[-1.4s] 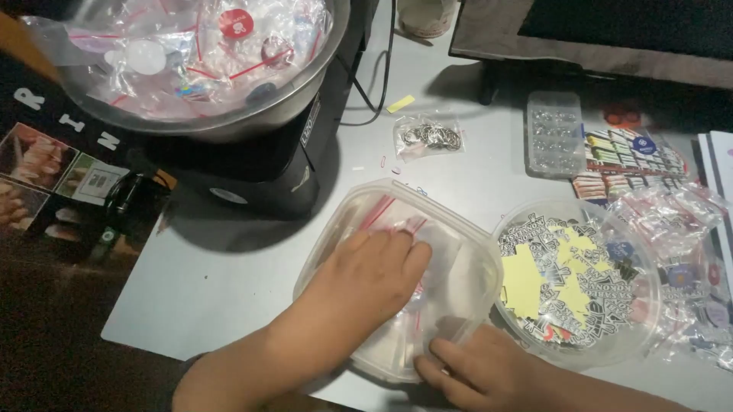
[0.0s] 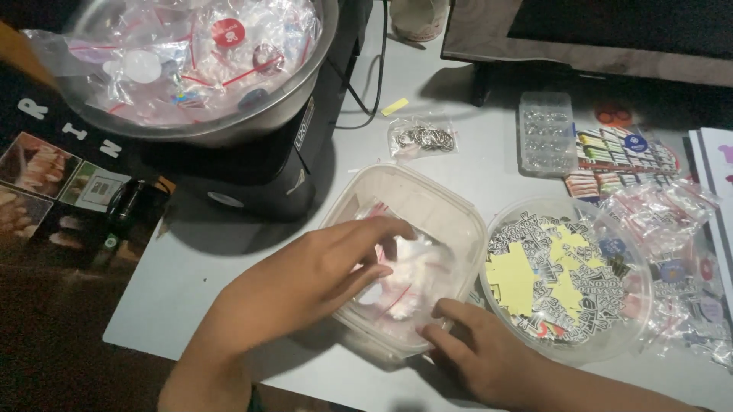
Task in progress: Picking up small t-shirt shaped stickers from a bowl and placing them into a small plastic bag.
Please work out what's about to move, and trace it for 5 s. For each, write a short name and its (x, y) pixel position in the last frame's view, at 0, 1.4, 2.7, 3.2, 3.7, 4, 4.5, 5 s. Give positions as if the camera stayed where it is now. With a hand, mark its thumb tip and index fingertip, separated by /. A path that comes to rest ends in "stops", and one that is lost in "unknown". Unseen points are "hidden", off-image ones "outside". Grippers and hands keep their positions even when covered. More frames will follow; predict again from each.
square clear plastic container: (401, 261) (382, 206) stops
small clear zip bag: hidden (496, 334) (588, 245) (588, 240) (581, 289) (579, 289) (590, 290) (583, 273)
left hand: (386, 272)/(408, 240) (479, 362)/(477, 366) (568, 235)/(557, 229) (574, 254)/(556, 225) (606, 304)/(583, 290) (587, 289)/(580, 285) (586, 297)/(569, 300) (596, 298)/(610, 250)
right hand: (430, 350)/(425, 325) (499, 327)/(484, 263) (633, 247)/(629, 236) (623, 251)/(627, 246) (592, 288)/(610, 288) (579, 297)/(601, 302) (605, 287)/(617, 283) (615, 285)/(610, 276)

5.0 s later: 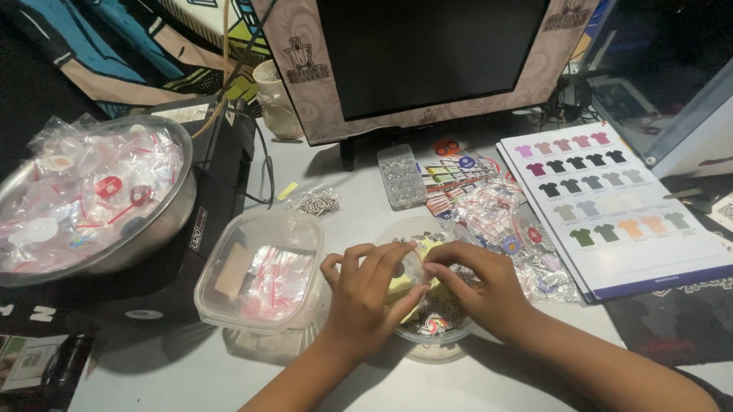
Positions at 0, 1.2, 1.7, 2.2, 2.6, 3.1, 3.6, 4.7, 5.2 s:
small clear zip bag: (408, 270) (394, 262) (396, 262) (396, 262) (401, 269) (398, 266) stops
left hand: (425, 285)/(412, 248) (410, 278)/(395, 238) (412, 280)/(398, 239) (411, 280)/(399, 239) (418, 287)/(407, 244) (415, 284)/(402, 243) (415, 282)/(402, 241) (414, 282)/(402, 242) (410, 277)/(395, 238)
right hand: (430, 270)/(428, 265) (429, 283)/(436, 273) (426, 282)/(430, 263) (431, 255)/(430, 253) (433, 254)/(423, 245) (430, 261)/(426, 248) (432, 287)/(428, 265) (442, 241)/(434, 228) (423, 271)/(416, 258)

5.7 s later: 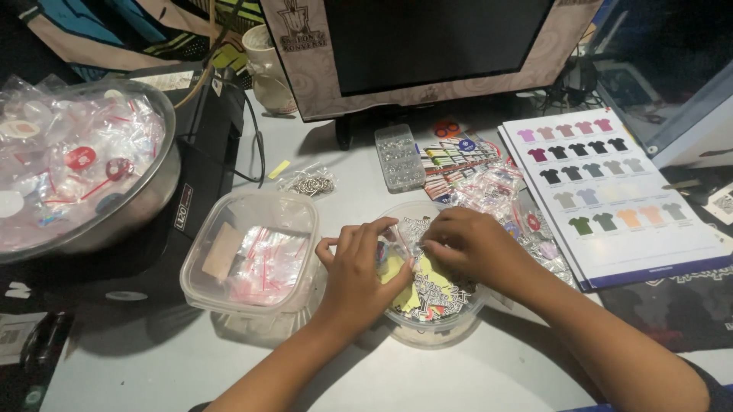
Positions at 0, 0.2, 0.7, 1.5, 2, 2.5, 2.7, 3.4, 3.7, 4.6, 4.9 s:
small clear zip bag: (392, 248) (392, 249) (406, 257) (390, 243) (394, 243) (394, 242) (393, 242) (394, 244) (395, 244) (397, 248) (410, 258)
left hand: (409, 263)/(395, 222) (409, 266)/(397, 223) (422, 274)/(417, 237) (407, 261)/(388, 218) (412, 260)/(400, 215) (411, 260)/(400, 215) (411, 261)/(400, 217) (412, 260)/(401, 217) (415, 261)/(402, 217) (418, 266)/(402, 227) (430, 276)/(416, 236)
right hand: (425, 247)/(425, 243) (436, 237)/(434, 232) (424, 253)/(432, 253) (422, 268)/(418, 257) (420, 283)/(418, 267) (424, 271)/(433, 270) (425, 274)/(429, 268) (427, 267)/(436, 276) (430, 247)/(431, 248) (431, 244)/(430, 239) (427, 250)/(433, 245)

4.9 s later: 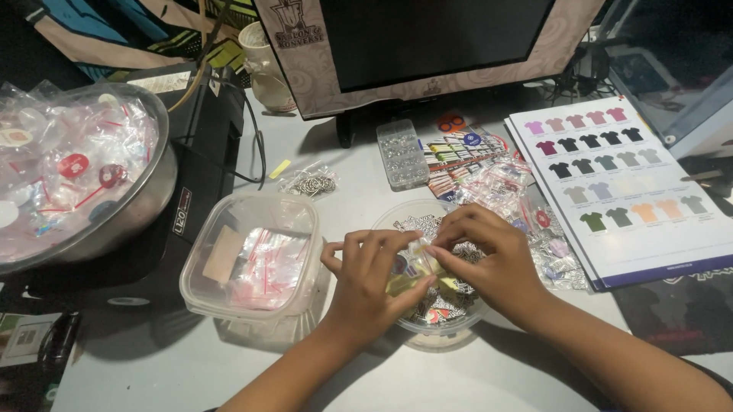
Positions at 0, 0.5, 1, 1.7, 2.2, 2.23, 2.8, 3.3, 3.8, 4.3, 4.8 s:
small clear zip bag: (411, 261) (407, 255) (382, 239) (391, 245) stops
left hand: (432, 278)/(417, 237) (427, 275)/(409, 231) (398, 249)/(382, 212) (417, 262)/(393, 217) stops
right hand: (428, 252)/(434, 247) (437, 242)/(433, 239) (422, 265)/(427, 262) (424, 278)/(429, 272) (425, 283)/(431, 273) (425, 283)/(430, 274) (425, 290)/(427, 271) (430, 272)/(425, 260) (435, 271)/(426, 258) (429, 273)/(427, 255) (435, 271)/(438, 258)

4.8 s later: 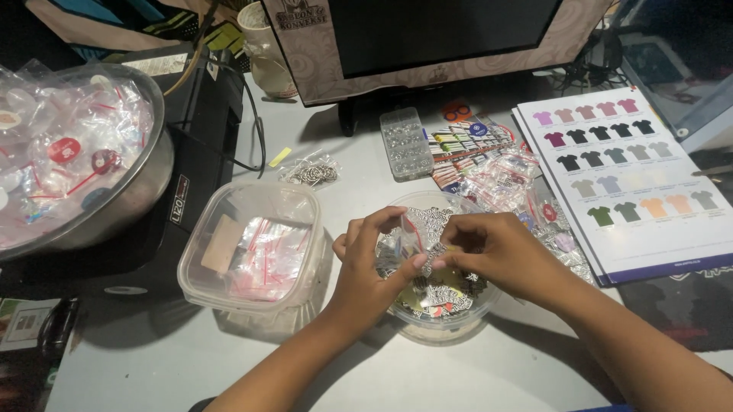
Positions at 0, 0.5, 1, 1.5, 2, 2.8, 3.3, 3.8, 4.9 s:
small clear zip bag: (400, 243) (406, 243) (414, 245) (408, 241) (425, 248) (424, 253) (399, 239) stops
yellow t-shirt sticker: hidden hidden hidden (454, 221) (436, 242) (425, 254) (398, 244) stops
left hand: (427, 259)/(402, 210) (430, 266)/(405, 214) (422, 264)/(410, 221) (418, 258)/(408, 218) (438, 266)/(427, 227) (444, 271)/(429, 227) (423, 260)/(405, 204) (412, 255)/(395, 209) (416, 255)/(398, 211)
right hand: (441, 265)/(444, 251) (453, 242)/(451, 238) (446, 259)/(448, 244) (459, 217)/(452, 219) (437, 247)/(444, 242) (440, 243)/(433, 232) (430, 269)/(428, 261) (426, 273)/(424, 256) (443, 264)/(445, 258)

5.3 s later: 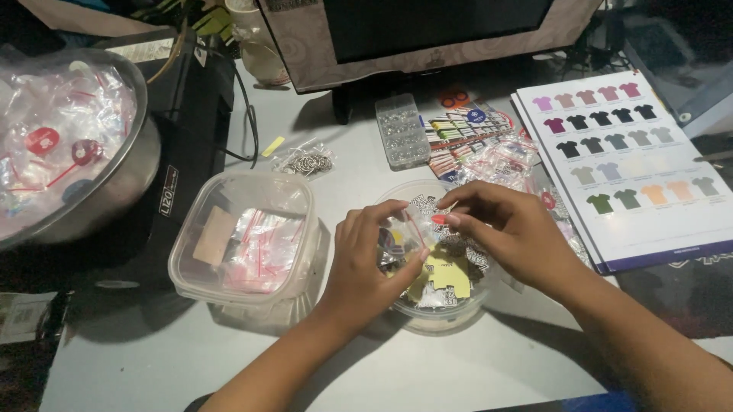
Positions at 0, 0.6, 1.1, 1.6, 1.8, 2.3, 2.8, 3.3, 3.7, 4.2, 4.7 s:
small clear zip bag: (400, 237) (419, 248) (435, 234) (436, 230) (438, 226) (435, 226) (423, 243) (394, 236) (393, 230) (392, 232) (399, 236)
red t-shirt sticker: (440, 220) (422, 244) (442, 226) (453, 218) (456, 215) hidden hidden hidden hidden hidden hidden
left hand: (424, 256)/(404, 205) (436, 267)/(425, 219) (410, 240)/(408, 233) (409, 233)/(412, 240) (422, 246)/(415, 219) (411, 244)/(407, 202) (440, 261)/(419, 217) (416, 242)/(403, 214) (413, 238)/(401, 209) (416, 242)/(399, 205) (427, 252)/(405, 211)
right hand: (447, 222)/(438, 208) (429, 246)/(433, 224) (449, 220)/(451, 215) (457, 213)/(458, 204) (459, 213)/(463, 200) (457, 217)/(462, 211) (432, 245)/(433, 227) (437, 245)/(437, 228) (438, 243)/(439, 227) (448, 220)/(444, 218) (441, 228)/(438, 217)

